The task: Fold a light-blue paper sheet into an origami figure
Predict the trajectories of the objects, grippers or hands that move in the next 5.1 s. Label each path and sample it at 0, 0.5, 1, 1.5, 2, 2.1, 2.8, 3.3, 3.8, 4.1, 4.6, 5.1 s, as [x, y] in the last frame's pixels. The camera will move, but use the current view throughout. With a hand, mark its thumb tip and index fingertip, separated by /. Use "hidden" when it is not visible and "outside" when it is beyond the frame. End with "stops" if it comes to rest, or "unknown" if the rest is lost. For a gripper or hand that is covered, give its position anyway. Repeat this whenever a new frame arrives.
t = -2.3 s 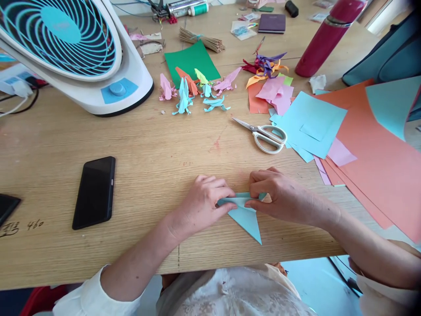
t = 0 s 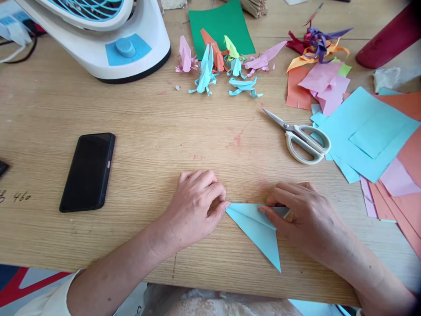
left hand: [224, 199]/[220, 204] [224, 199]/[220, 204] [222, 200]/[220, 203] [218, 199]/[217, 205] [209, 207]/[215, 209] [208, 214]/[220, 209] [210, 225]/[225, 207] [211, 223]/[223, 205] [212, 224]/[222, 207] [226, 233]/[239, 211] [238, 253]/[251, 221] [234, 250]/[249, 218]
right hand: [264, 206]/[274, 214] [264, 202]/[271, 210] [266, 205]/[264, 204] [268, 220]/[238, 208] [270, 222]/[230, 206] [268, 221]/[230, 206] [262, 220]/[230, 205] [260, 220]/[230, 206] [267, 207]/[244, 193] [266, 207]/[246, 195] [264, 209]/[249, 199] [270, 220]/[252, 211]

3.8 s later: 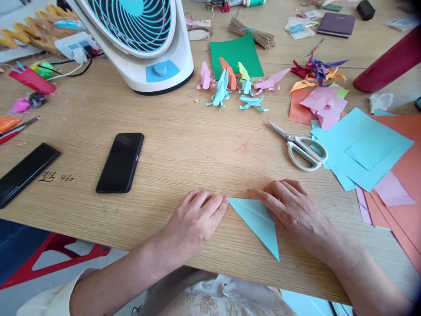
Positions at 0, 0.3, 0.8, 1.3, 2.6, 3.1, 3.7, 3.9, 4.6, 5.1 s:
folded light-blue origami paper: [260, 220] [261, 222] [261, 221] [260, 223] [258, 220] [263, 218] [266, 216] [267, 214] [265, 216] [261, 212]
left hand: [219, 214]/[228, 200] [231, 223]/[243, 204] [240, 243]/[252, 215] [237, 241]/[251, 212] [239, 240]/[242, 203] [243, 245]/[253, 211] [253, 254]/[259, 214] [253, 255]/[257, 214] [251, 251]/[258, 214] [255, 234]/[256, 218]
right hand: [268, 204]/[248, 191] [266, 204]/[249, 192] [265, 205]/[252, 196] [270, 213]/[254, 206] [280, 232]/[260, 217] [287, 235]/[270, 225] [288, 242]/[270, 222] [282, 234]/[262, 214] [298, 244]/[276, 223] [287, 235]/[274, 226]

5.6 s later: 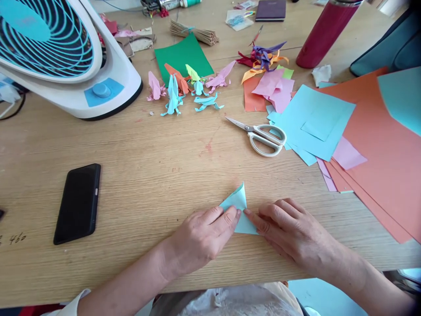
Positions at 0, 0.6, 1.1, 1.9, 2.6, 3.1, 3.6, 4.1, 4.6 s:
right hand: [264, 229]/[250, 218] [263, 230]/[245, 213] [262, 233]/[246, 213] [258, 232]/[246, 208] [257, 231]/[243, 207] [257, 229]/[242, 203] [253, 226]/[241, 200] [252, 218]/[241, 193] [252, 210]/[243, 188]

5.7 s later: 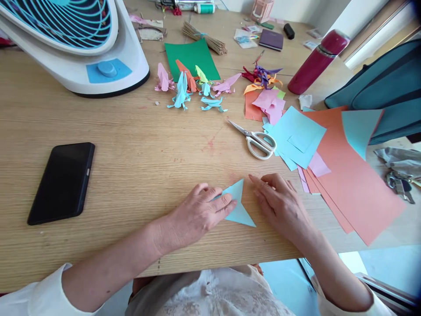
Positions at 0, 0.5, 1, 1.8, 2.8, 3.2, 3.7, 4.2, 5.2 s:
folded light-blue origami paper: [237, 205] [221, 187] [221, 184] [223, 188] [215, 154] [204, 175] [202, 174] [207, 172] [213, 159]
left hand: [222, 210]/[236, 203] [214, 204]/[223, 196] [214, 210]/[223, 196] [214, 204]/[222, 194] [218, 155]/[209, 156] [215, 164]/[208, 167] [206, 156]/[196, 167] [192, 144]/[196, 164] [197, 147]/[200, 163]
right hand: [258, 191]/[249, 177] [252, 218]/[235, 208] [236, 218]/[223, 204] [264, 223]/[256, 211] [235, 158]/[230, 154] [217, 164]/[218, 172] [217, 165]/[223, 173] [223, 157]/[230, 168] [220, 160]/[230, 174]

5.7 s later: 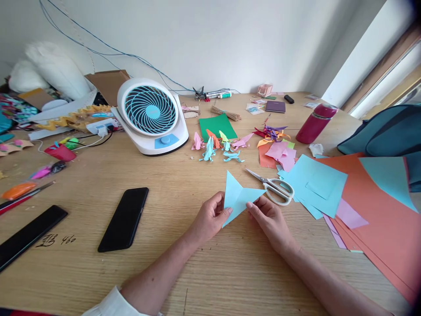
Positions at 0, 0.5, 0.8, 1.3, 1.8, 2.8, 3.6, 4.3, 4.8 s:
folded light-blue origami paper: [238, 197] [234, 203] [237, 201] [241, 197] [233, 203] [231, 212] [229, 220] stops
left hand: [234, 209]/[235, 205] [222, 197]/[221, 187] [210, 186]/[215, 190] [219, 193]/[217, 195] [217, 193]/[215, 196] [234, 208]/[230, 213] [229, 205]/[216, 222] stops
right hand: [248, 202]/[250, 210] [242, 204]/[244, 206] [244, 202]/[247, 207] [248, 200]/[250, 203] [243, 203]/[246, 204] [239, 208]/[241, 205] [245, 212]/[238, 211] [250, 228]/[235, 217] [249, 230]/[238, 219]

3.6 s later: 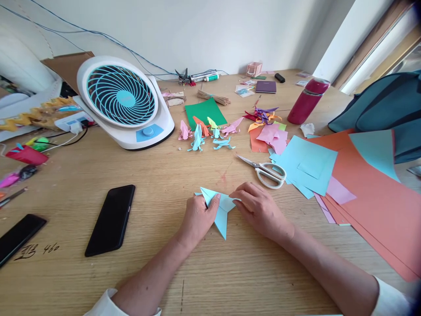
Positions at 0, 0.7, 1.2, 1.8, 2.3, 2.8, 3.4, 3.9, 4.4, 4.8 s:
folded light-blue origami paper: [221, 210] [220, 210] [220, 210] [221, 210] [220, 210] [223, 213] [223, 213] [230, 211] [234, 213] [230, 212]
left hand: [220, 196]/[208, 213] [220, 196]/[209, 212] [221, 196]/[211, 212] [213, 184]/[218, 209] [222, 196]/[224, 201] [229, 208]/[226, 203] [228, 208]/[227, 202] [226, 208]/[230, 207] [227, 219]/[235, 210] [228, 220]/[233, 205]
right hand: [237, 200]/[230, 200] [243, 215]/[228, 206] [243, 217]/[231, 208] [244, 220]/[236, 214] [244, 223]/[233, 215] [244, 224]/[234, 218] [248, 228]/[230, 218] [262, 206]/[260, 214] [264, 195]/[258, 197] [245, 218]/[241, 220]

